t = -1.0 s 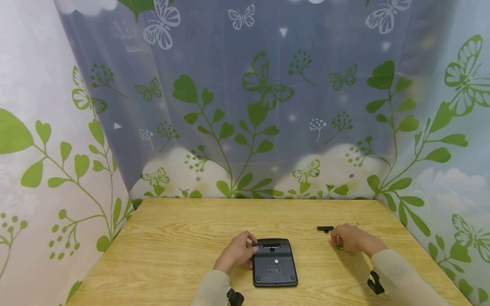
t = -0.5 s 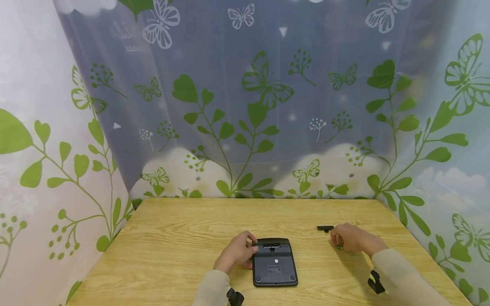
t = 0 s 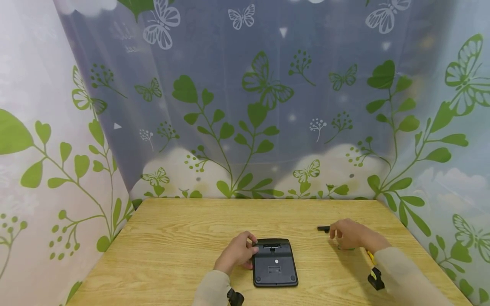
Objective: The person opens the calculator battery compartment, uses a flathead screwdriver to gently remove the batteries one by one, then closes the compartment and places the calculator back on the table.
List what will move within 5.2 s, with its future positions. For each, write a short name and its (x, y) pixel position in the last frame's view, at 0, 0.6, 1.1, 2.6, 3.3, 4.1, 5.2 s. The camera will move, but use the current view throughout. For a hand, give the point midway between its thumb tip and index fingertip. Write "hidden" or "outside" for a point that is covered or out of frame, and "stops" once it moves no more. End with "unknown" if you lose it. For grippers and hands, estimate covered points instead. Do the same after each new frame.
black battery cover: (324, 229) (324, 229) (324, 228) (324, 230) (315, 228) (308, 230) (300, 232)
right hand: (332, 237) (321, 227) (317, 227) (319, 228) (310, 228) (302, 229) (293, 232)

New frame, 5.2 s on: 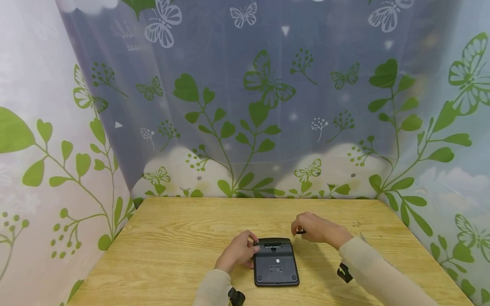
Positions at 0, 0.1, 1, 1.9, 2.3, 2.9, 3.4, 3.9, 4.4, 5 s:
black battery cover: (301, 231) (300, 231) (294, 234) (289, 236) (287, 237) (283, 238) (279, 239) (274, 240) (273, 240) (271, 243)
right hand: (294, 232) (294, 232) (288, 235) (283, 235) (282, 236) (277, 237) (274, 238) (270, 240) stops

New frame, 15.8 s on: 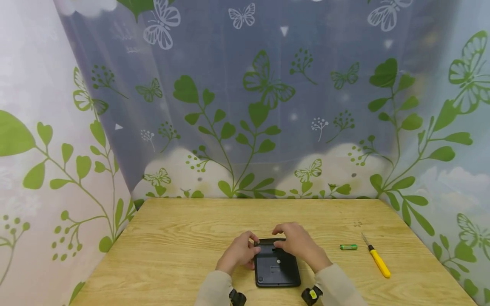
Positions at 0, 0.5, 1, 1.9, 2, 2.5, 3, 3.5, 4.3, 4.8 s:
black calculator: (277, 263) (277, 263) (277, 263) (277, 263) (277, 263) (276, 263) (277, 261) (276, 256) (273, 249) (271, 244)
left hand: (260, 241) (260, 241) (260, 241) (258, 240) (258, 241) (257, 248) (259, 251) (261, 242) (262, 237) (258, 232)
right hand: (272, 236) (279, 236) (283, 238) (284, 242) (284, 242) (284, 241) (284, 241) (283, 239) (282, 236) (282, 233)

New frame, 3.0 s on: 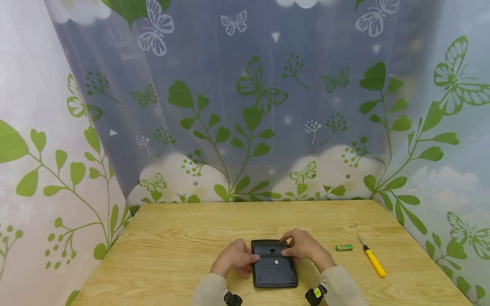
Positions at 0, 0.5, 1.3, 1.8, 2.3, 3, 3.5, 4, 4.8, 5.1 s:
black calculator: (273, 263) (272, 258) (269, 251) (267, 246) (265, 245) (265, 243) (268, 241) (271, 242) (277, 242) (276, 243)
left hand: (255, 254) (257, 245) (257, 240) (254, 235) (252, 231) (254, 228) (262, 229) (267, 233) (271, 244) (269, 251)
right hand: (280, 243) (279, 241) (278, 238) (278, 236) (277, 235) (278, 224) (281, 214) (281, 215) (281, 223) (280, 226)

